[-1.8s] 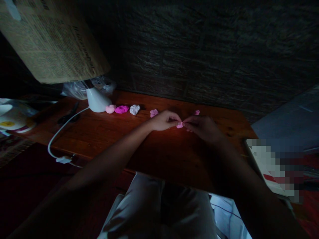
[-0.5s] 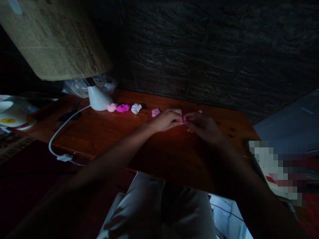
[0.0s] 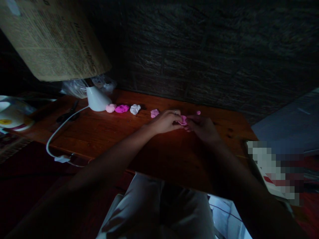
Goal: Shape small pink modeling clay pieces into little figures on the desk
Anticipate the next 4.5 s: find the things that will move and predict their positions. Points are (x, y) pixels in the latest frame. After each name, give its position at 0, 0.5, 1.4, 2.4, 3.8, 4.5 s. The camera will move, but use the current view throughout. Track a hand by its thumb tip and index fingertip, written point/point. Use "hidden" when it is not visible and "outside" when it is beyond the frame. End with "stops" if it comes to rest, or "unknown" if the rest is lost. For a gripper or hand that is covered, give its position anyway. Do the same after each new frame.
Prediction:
left hand: (184, 127)/(183, 126) (183, 123)/(182, 124) (182, 115)/(182, 114) (184, 125)/(186, 123) (184, 113)/(183, 113) (180, 124)/(183, 118)
right hand: (184, 119)/(181, 120) (185, 118)/(182, 118) (188, 119)/(182, 115) (190, 117)/(187, 120) (185, 118)/(187, 120) (190, 123)/(184, 122)

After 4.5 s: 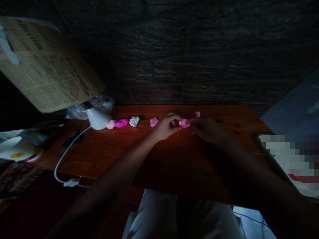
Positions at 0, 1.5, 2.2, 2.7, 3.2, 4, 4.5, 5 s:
left hand: (181, 129)/(183, 123) (181, 121)/(182, 121) (183, 122)/(184, 119) (187, 128)/(188, 119) (186, 125)/(187, 116) (182, 126)/(184, 130) stops
right hand: (192, 126)/(185, 126) (185, 128)/(182, 127) (187, 123)/(184, 123) (186, 124)/(183, 121) (187, 122)/(185, 116) unknown

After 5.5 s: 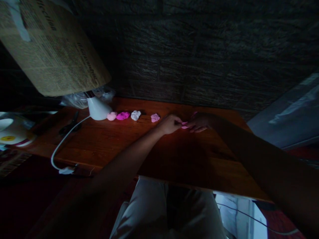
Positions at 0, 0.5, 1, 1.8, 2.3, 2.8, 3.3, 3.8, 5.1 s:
pink clay lips-shaped piece: (184, 125) (185, 126) (186, 126) (187, 121) (188, 120) (188, 119) (188, 121) (188, 120) (188, 118)
left hand: (181, 124)/(183, 126) (182, 125)/(183, 127) (183, 124)/(183, 127) (183, 120)/(183, 121) (182, 118)/(183, 120) (182, 122)/(184, 117) (181, 124)/(184, 122) stops
right hand: (179, 127)/(186, 126) (178, 127)/(184, 122) (181, 128)/(186, 121) (191, 120)/(188, 121) (190, 119)/(189, 121) (192, 120)/(188, 121) (194, 123)/(191, 120) (189, 123)/(188, 121) (193, 121)/(190, 119)

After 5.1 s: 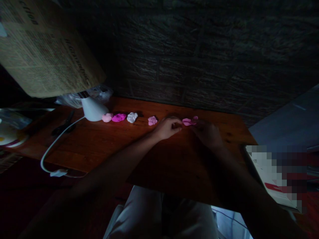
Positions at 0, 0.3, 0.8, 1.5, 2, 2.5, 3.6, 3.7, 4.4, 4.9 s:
left hand: (180, 129)/(183, 126) (173, 120)/(175, 117) (187, 127)/(188, 122) (182, 123)/(182, 125) (183, 124)/(185, 123) (183, 125)/(185, 123) (182, 122)/(184, 124) (182, 123)/(184, 124) (163, 118)/(162, 111) (163, 119)/(162, 114)
right hand: (192, 126)/(189, 124) (200, 120)/(201, 131) (201, 125)/(199, 126) (193, 123)/(192, 120) (192, 124)/(190, 121) (193, 125)/(190, 121) (192, 124)/(191, 121) (192, 124)/(190, 121) (193, 124)/(194, 117) (191, 124)/(190, 120)

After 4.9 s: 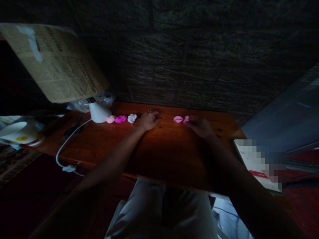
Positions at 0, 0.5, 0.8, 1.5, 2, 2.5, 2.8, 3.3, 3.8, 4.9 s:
rough pink clay lump: (154, 118) (152, 119) (151, 120) (151, 120) (151, 120) (151, 120) (153, 119) (154, 116) (153, 116) (60, 78)
left hand: (159, 119)/(159, 115) (165, 119)/(166, 116) (179, 129)/(181, 125) (190, 134)/(188, 127) (190, 134)/(188, 127) (170, 139)/(170, 126) (155, 122)/(155, 114) (158, 118)/(158, 112) (157, 117)/(157, 110) (71, 89)/(66, 71)
right hand: (185, 123)/(184, 119) (185, 123)/(186, 121) (185, 123)/(186, 120) (186, 124)/(186, 122) (187, 125)/(187, 123) (187, 121)/(186, 121) (187, 121)/(186, 120) (199, 114)/(197, 117) (190, 114)/(187, 120) (180, 121)/(177, 127)

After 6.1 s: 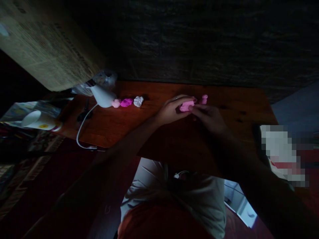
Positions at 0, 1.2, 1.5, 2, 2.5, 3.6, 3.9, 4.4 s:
rough pink clay lump: (186, 106) (185, 104) (183, 97) (184, 105) (177, 96) (183, 125) stops
left hand: (190, 111)/(197, 100) (188, 112)/(192, 102) (185, 103)/(189, 93) (189, 107)/(190, 105) (180, 92)/(180, 92) (193, 117)/(183, 121) (194, 111)/(192, 102) (189, 102)/(192, 101)
right hand: (188, 107)/(188, 113) (188, 107)/(187, 111) (185, 102)/(185, 105) (188, 106)/(186, 108) (194, 97)/(190, 95) (190, 103)/(189, 100) (193, 100)/(188, 103) (189, 104)/(186, 103)

